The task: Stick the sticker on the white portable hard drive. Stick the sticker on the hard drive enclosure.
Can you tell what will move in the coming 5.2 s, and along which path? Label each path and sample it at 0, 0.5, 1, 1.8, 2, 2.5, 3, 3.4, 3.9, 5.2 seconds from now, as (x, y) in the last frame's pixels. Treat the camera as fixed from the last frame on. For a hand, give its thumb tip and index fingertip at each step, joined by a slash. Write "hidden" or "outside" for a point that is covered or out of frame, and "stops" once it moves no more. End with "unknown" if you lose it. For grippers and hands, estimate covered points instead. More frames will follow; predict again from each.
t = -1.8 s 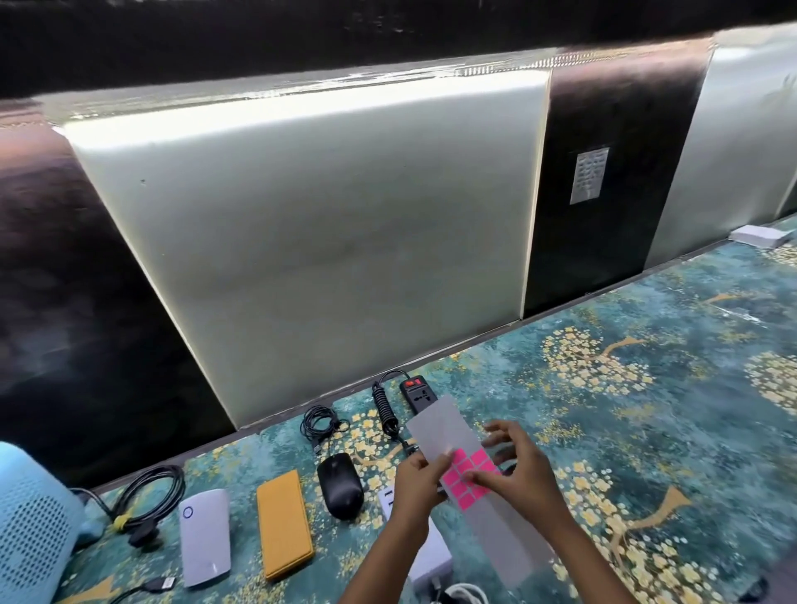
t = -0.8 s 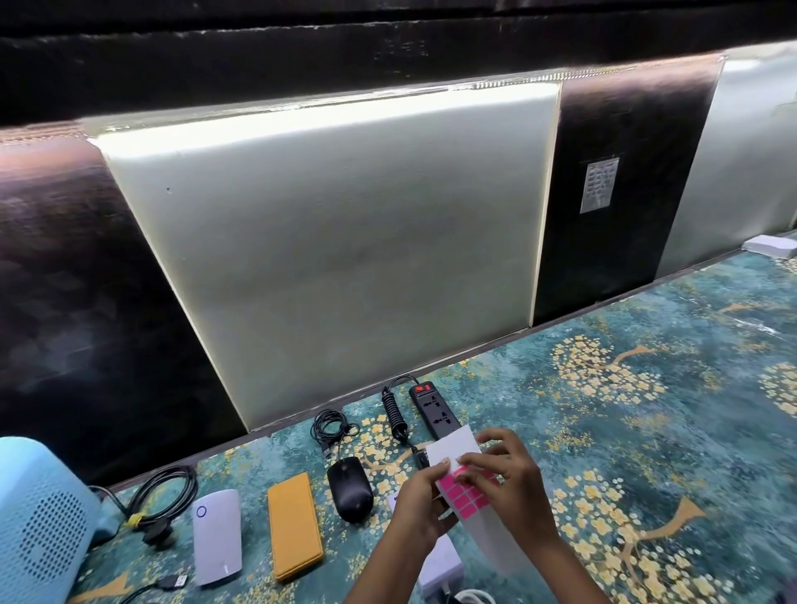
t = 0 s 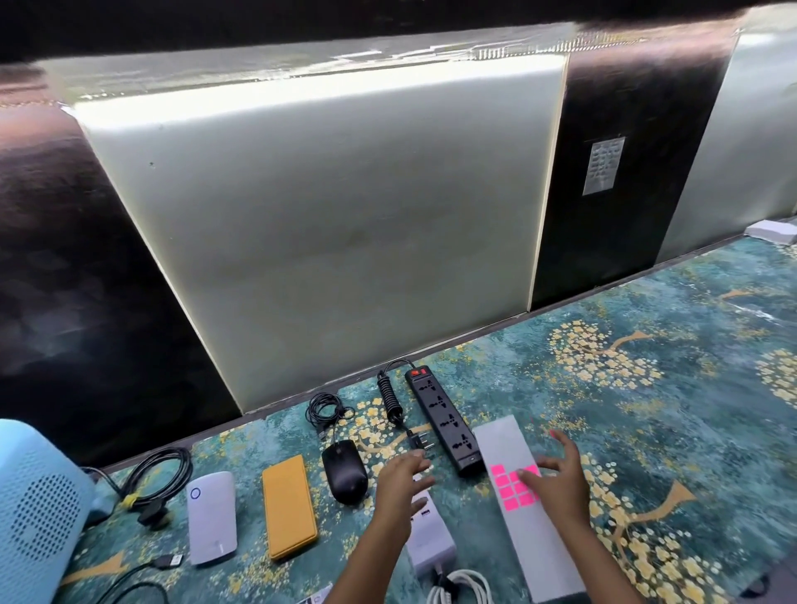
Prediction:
white backing sheet of pink stickers: (526, 508) (532, 535) (540, 523) (540, 523) (540, 523) (540, 523) (540, 523) (540, 523) (540, 523) (518, 506)
white portable hard drive: (212, 517) (212, 517) (202, 509) (193, 546) (185, 555) (187, 556) (216, 522) stops
small pink sticker: hidden hidden (374, 472) (197, 541) (190, 547) (199, 545) (224, 517) (220, 512) (210, 513) (210, 513)
left hand: (418, 454)/(428, 456) (353, 477)/(354, 470) (226, 528)/(184, 507) (201, 562)/(193, 532) (192, 574)/(184, 538) (196, 577)/(191, 533) (210, 543)/(200, 511) (211, 532)/(197, 507) (298, 509)/(288, 470) (488, 476)/(485, 485)
right hand: (518, 479)/(549, 435) (502, 499)/(512, 452) (359, 496)/(362, 476) (190, 541)/(196, 538) (186, 546)/(191, 545) (181, 549)/(208, 502) (242, 509)/(249, 482) (283, 499)/(278, 488) (388, 486)/(382, 473) (522, 500)/(522, 464)

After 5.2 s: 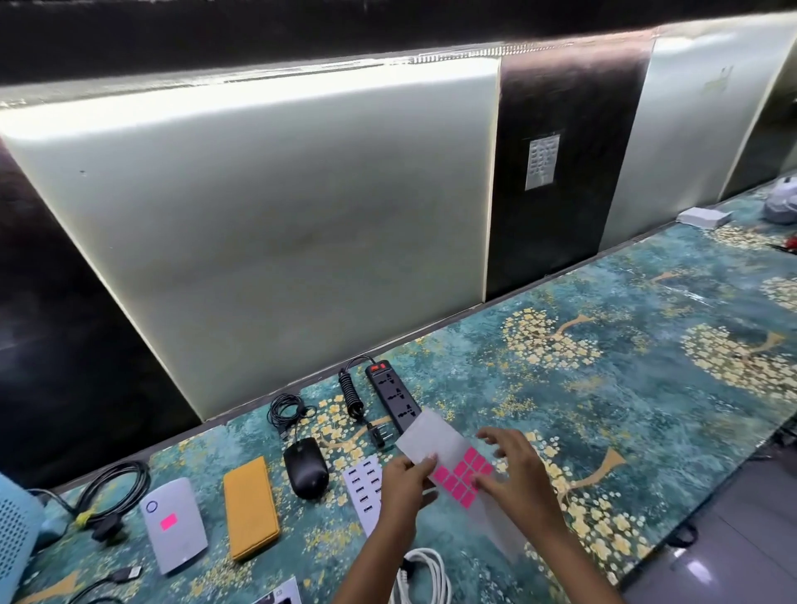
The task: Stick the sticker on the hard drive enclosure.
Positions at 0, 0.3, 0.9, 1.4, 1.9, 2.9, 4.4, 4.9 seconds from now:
white backing sheet of pink stickers: (464, 483) (466, 496) (449, 486) (475, 497) (508, 528) stops
silver and black hard drive enclosure: (281, 595) (281, 595) (281, 595) (281, 595) (281, 595) outside outside outside
small pink sticker: hidden hidden (429, 462) (474, 418) hidden hidden (157, 583) (174, 588)
left hand: (437, 459)/(433, 466) (433, 462)/(439, 468) (420, 459)/(417, 465) (420, 446)/(426, 453) (357, 470)/(354, 462) (196, 603)/(199, 587) (156, 560)/(172, 583) (155, 567)/(174, 581)
right hand: (467, 477)/(466, 445) (450, 474)/(442, 465) (430, 461)/(424, 447) (462, 466)/(473, 421) (502, 497)/(499, 447) outside/(301, 544) (146, 585)/(194, 522) (183, 570)/(213, 521)

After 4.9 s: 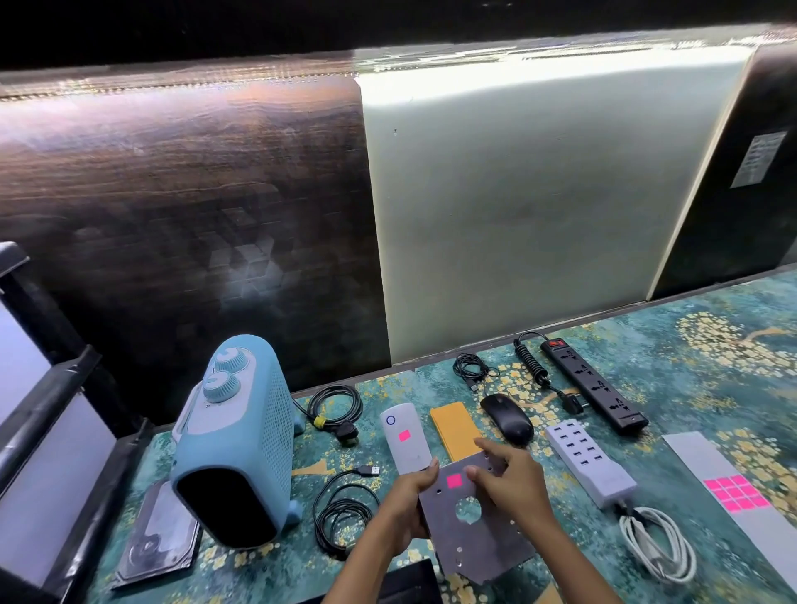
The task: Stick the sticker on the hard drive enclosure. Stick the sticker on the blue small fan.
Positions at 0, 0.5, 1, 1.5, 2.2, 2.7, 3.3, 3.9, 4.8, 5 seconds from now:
white backing sheet of pink stickers: (742, 503) (742, 503) (742, 503) (742, 503) (744, 496) (720, 451) (718, 452) (733, 476) (721, 481) (721, 481)
silver and black hard drive enclosure: (476, 518) (489, 495) (519, 550) (506, 518) stops
small pink sticker: hidden hidden hidden hidden hidden hidden (721, 432) (672, 429) (609, 424) (533, 428)
left hand: (441, 460)/(449, 477) (462, 435)/(477, 466) (478, 526)/(478, 509) (528, 471)/(524, 454) (650, 446)/(649, 425) (689, 426)/(684, 422) (690, 428)/(692, 437) (652, 442)/(655, 438) (508, 444)/(508, 427) (425, 458)/(419, 436)
right hand: (466, 468)/(476, 436) (486, 465)/(487, 458) (519, 506)/(531, 490) (637, 473)/(631, 455) (729, 488)/(736, 474) (707, 434)/(712, 403) (716, 434)/(716, 424) (731, 472)/(752, 434) (603, 435)/(601, 421) (530, 436)/(528, 429)

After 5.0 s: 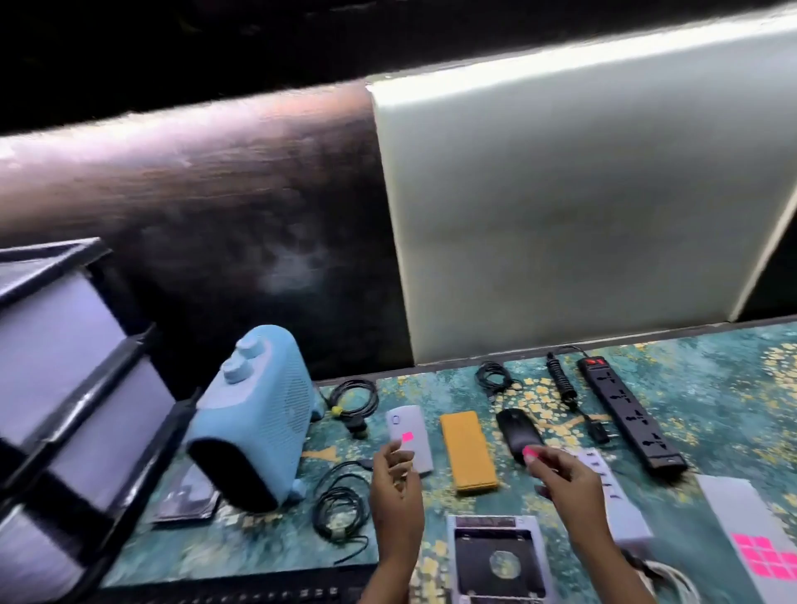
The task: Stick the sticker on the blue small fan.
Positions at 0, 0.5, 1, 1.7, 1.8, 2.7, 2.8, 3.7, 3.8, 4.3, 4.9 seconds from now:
small blue fan: (253, 418) (286, 404) (295, 409) (266, 424) (266, 434) (260, 455) (255, 456) (252, 416) (269, 413) (287, 404) (274, 408)
small pink sticker: (530, 453) (356, 451) (334, 456) (283, 472) (278, 474) (270, 464) (271, 467) hidden hidden hidden hidden
left hand: (410, 463)/(406, 441) (282, 455)/(215, 435) (290, 459)/(204, 449) (196, 411)/(169, 433) (186, 414)/(179, 441) (192, 427)/(204, 447) (193, 427)/(205, 447) (228, 436)/(181, 428) (257, 449)/(202, 433) (304, 464)/(227, 437) (386, 500)/(371, 458)
right hand: (527, 461)/(524, 454) (349, 456)/(349, 444) (331, 459)/(331, 449) (285, 478)/(274, 471) (280, 483)/(269, 471) (261, 472)/(271, 432) (266, 468)/(271, 422) (287, 445)/(280, 419) (295, 446)/(282, 423) (314, 456)/(306, 423) (443, 480)/(435, 462)

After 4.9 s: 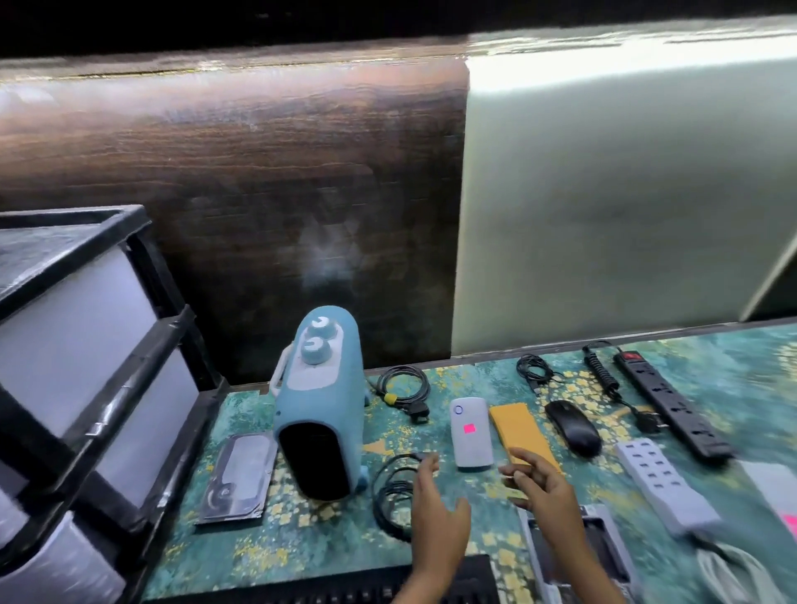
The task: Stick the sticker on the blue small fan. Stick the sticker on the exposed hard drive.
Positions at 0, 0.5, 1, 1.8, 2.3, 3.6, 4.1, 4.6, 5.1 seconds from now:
white backing sheet of pink stickers: (776, 504) (776, 504) outside outside outside outside outside stops
small pink sticker: hidden hidden hidden hidden hidden hidden (481, 451) (293, 501) (256, 489)
left hand: (466, 492)/(445, 450) (651, 464)/(631, 423) (704, 470)/(700, 438) (734, 443)/(743, 452) (747, 444)/(755, 452) (632, 453)/(643, 438) (371, 476)/(359, 457) (261, 507)/(212, 492) (267, 493)/(204, 474)
right hand: (524, 471)/(514, 453) (746, 486)/(737, 469) outside (759, 463)/(749, 435) (759, 466)/(759, 443) (733, 488)/(743, 446) (472, 477)/(475, 455) (292, 522)/(278, 502) (261, 520)/(248, 488)

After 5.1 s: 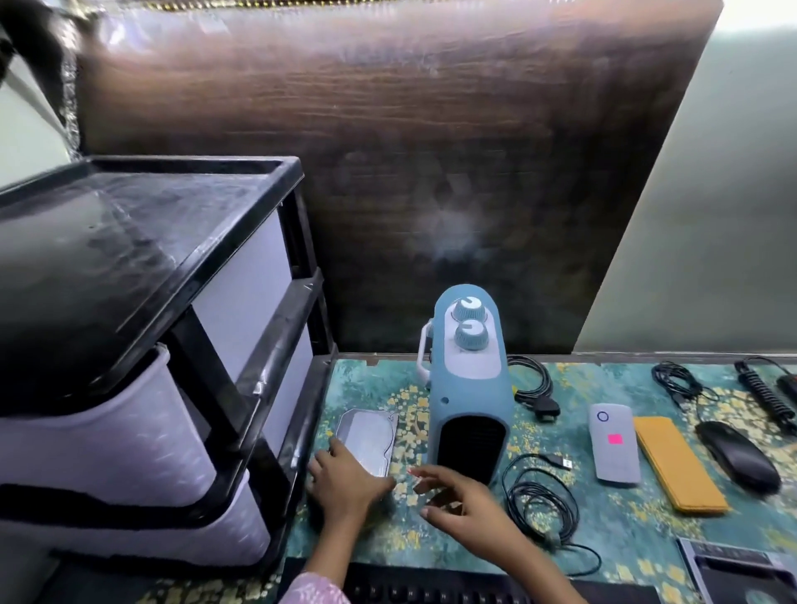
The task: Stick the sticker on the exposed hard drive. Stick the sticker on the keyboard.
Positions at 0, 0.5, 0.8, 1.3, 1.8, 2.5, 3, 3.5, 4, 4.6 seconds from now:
exposed internal hard drive: (362, 451) (357, 469) (363, 473) (357, 471) (354, 461) (371, 448) (370, 454) (369, 460) stops
small pink sticker: (415, 473) (390, 501) (372, 528) (362, 527) (359, 511) hidden hidden hidden hidden hidden
left hand: (397, 471)/(331, 440) (330, 483)/(379, 483) (333, 513)/(381, 495) (323, 514)/(374, 487) (332, 487)/(367, 478) (411, 471)/(359, 436) (401, 475)/(381, 457) (616, 551)/(636, 553) outside outside
right hand: (419, 507)/(409, 472) (385, 509)/(381, 498) (370, 536)/(389, 519) (357, 526)/(398, 471) (383, 492)/(389, 461) (502, 511)/(499, 513) (575, 505)/(564, 503) (732, 539)/(721, 535) outside outside

